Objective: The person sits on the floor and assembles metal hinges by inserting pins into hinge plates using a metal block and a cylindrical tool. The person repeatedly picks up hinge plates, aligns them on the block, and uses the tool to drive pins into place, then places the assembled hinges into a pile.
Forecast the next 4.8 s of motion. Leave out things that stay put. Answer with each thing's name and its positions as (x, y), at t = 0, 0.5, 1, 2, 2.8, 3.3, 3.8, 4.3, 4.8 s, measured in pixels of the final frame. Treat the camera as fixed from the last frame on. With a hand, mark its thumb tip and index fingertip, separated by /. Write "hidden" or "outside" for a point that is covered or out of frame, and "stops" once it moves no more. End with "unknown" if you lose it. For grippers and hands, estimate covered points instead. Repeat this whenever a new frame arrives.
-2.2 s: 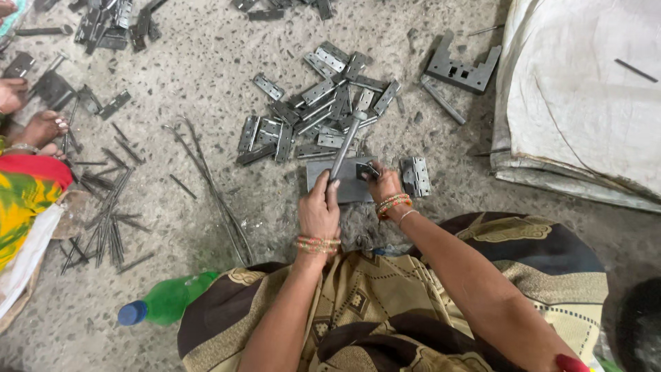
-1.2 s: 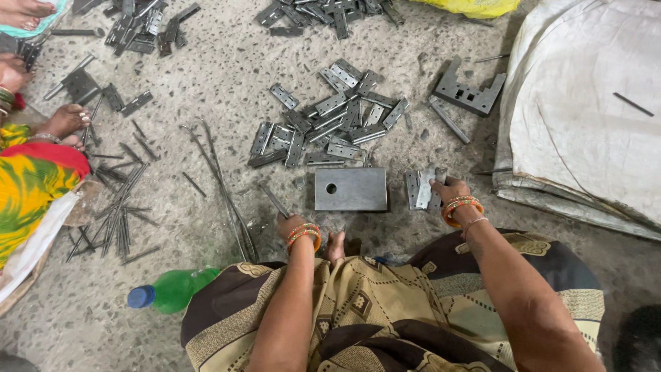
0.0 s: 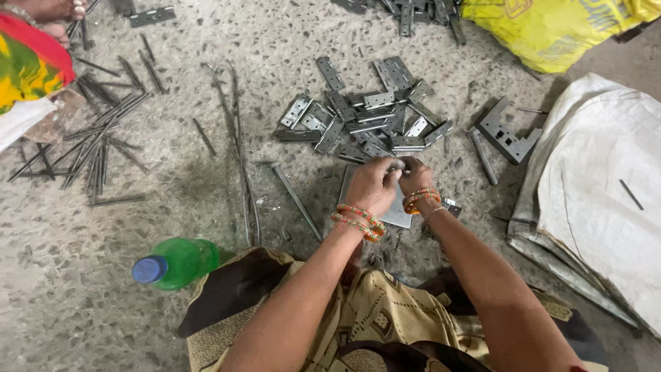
steel hinge: hidden (381, 150) (385, 170) (348, 156) (349, 189) (397, 219) (403, 212) (394, 214) (383, 182)
left hand: (399, 172)/(400, 166) (382, 155)/(381, 154) (373, 187)/(380, 163) (351, 176)/(343, 169) (343, 201)/(336, 191) (391, 236)/(384, 227) (389, 218)/(387, 224) (373, 205)/(377, 211) (366, 185)/(361, 157)
right hand: (394, 163)/(397, 153) (378, 162)/(394, 149) (397, 175)/(395, 175) (409, 203)/(398, 200) (396, 215)/(389, 208) (400, 209)/(407, 197) (410, 206)/(413, 188) (405, 213)/(412, 182) (404, 211)/(405, 190)

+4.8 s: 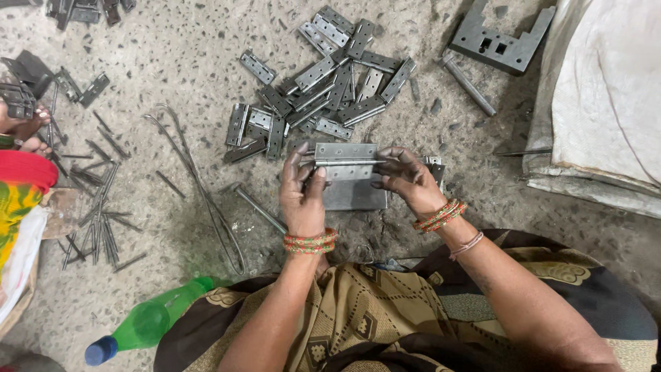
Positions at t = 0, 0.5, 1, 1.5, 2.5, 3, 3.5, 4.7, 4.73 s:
long steel bolt tool: (260, 209) (260, 209) (260, 209) (255, 201) (340, 183) (359, 184) (353, 176) (264, 192) (262, 193)
steel hinge: (346, 161) (330, 171) (386, 169) (368, 165) (364, 175) (372, 179) (374, 173) (433, 171) (433, 171)
left hand: (322, 175)/(304, 149) (319, 175)/(315, 148) (317, 165)/(301, 154) (284, 207)/(269, 206) (334, 203)/(328, 186) (344, 205)/(337, 183) (342, 202)/(336, 184) (289, 190)/(281, 188) (290, 187)/(281, 183)
right hand: (387, 181)/(382, 157) (392, 180)/(388, 153) (381, 168)/(387, 166) (365, 164)/(364, 154) (363, 174)/(356, 158) (365, 175)/(360, 162) (367, 174)/(367, 158) (453, 145)/(461, 134) (453, 145)/(461, 134)

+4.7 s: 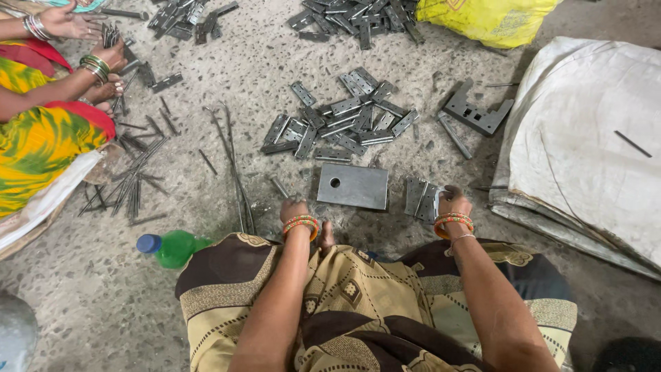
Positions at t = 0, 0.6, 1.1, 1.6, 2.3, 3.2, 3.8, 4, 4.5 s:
long steel bolt tool: (282, 190) (292, 208) stops
steel hinge: (333, 155) (333, 155) (337, 160) (338, 162) (358, 146) (360, 171) (348, 175) (350, 164) (351, 152)
left hand: (305, 193)/(297, 189) (304, 175)/(292, 164) (318, 159)/(317, 152) (333, 163)/(333, 157) (342, 160)/(341, 156) (364, 184)/(360, 180) (347, 185)/(344, 175) (353, 176)/(348, 168) (351, 168)/(345, 163)
right hand: (439, 186)/(446, 180) (425, 199)/(428, 190) (358, 163)/(358, 154) (348, 161)/(346, 147) (356, 143)/(363, 142) (402, 181)/(399, 178) (411, 204)/(406, 199) stops

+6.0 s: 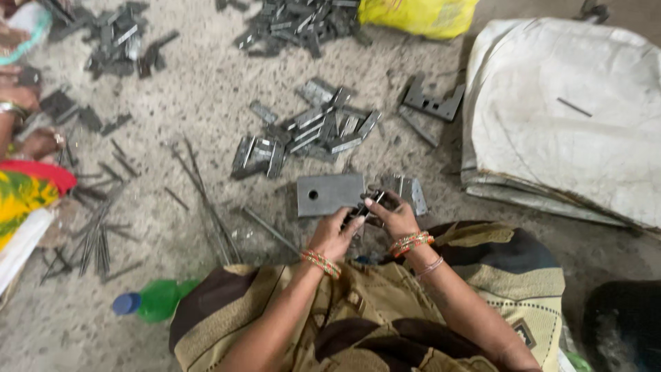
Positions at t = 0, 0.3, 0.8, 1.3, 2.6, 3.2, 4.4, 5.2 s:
steel hinge: (366, 207) (357, 211) (363, 194) (376, 197) (357, 214) (400, 198) stops
left hand: (360, 220)/(354, 214) (353, 219)/(345, 215) (350, 212)/(349, 201) (365, 216)/(362, 206) (355, 216)/(359, 220) (371, 210)/(365, 203) (341, 191)/(341, 185) (324, 188)/(324, 182)
right hand: (369, 202)/(371, 191) (358, 208)/(358, 190) (366, 198)/(365, 181) (376, 203)/(376, 184) (382, 202)/(378, 201) (401, 187)/(405, 186) (351, 154)/(336, 141) (366, 126)/(371, 117)

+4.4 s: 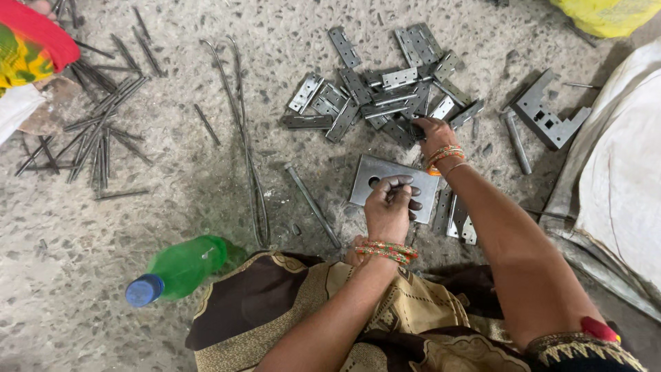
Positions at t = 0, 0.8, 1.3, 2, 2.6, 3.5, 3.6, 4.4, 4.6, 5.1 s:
steel hinge: hidden (437, 130) (404, 176) (371, 135) (357, 145) (419, 200) (427, 202) (431, 219) (431, 218) (418, 205)
left hand: (408, 188)/(411, 180) (386, 173)/(389, 166) (392, 168)/(387, 170) (366, 155)/(362, 136) (350, 167)/(342, 156) (409, 215)/(404, 198) (418, 215)/(412, 197) (402, 229)/(413, 210) (400, 227)/(414, 206) (403, 213)/(401, 202)
right hand: (419, 136)/(410, 114) (457, 113)/(467, 104) (413, 158)/(413, 143) (436, 193)/(430, 184) (423, 196)/(417, 190) (416, 199)/(418, 190) (418, 201)/(422, 189) (419, 215)/(420, 202) (422, 214)/(425, 198) (410, 210)/(407, 198)

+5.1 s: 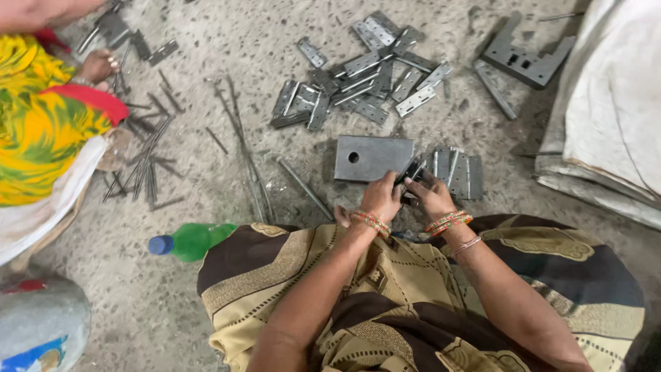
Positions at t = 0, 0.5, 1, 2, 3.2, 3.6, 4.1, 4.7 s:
long steel bolt tool: (306, 188) (296, 177) (285, 131) (346, 119) (386, 130) (388, 136) (354, 138) (306, 164)
steel hinge: (411, 174) (384, 149) (386, 154) (401, 150) (404, 149) (409, 147) (421, 153) (446, 171)
left hand: (401, 185)/(397, 176) (316, 189)/(304, 189) (298, 152)/(298, 145) (344, 149)/(338, 157) (372, 164)/(367, 156) (377, 166)/(370, 159) (351, 157)/(347, 159) (322, 174)/(317, 176)
right hand: (407, 181)/(407, 172) (379, 153)/(381, 129) (393, 160)/(400, 155) (390, 167)/(410, 153) (395, 145)/(404, 136) (402, 147)/(408, 138) (409, 149)/(429, 151) (440, 163)/(456, 170)

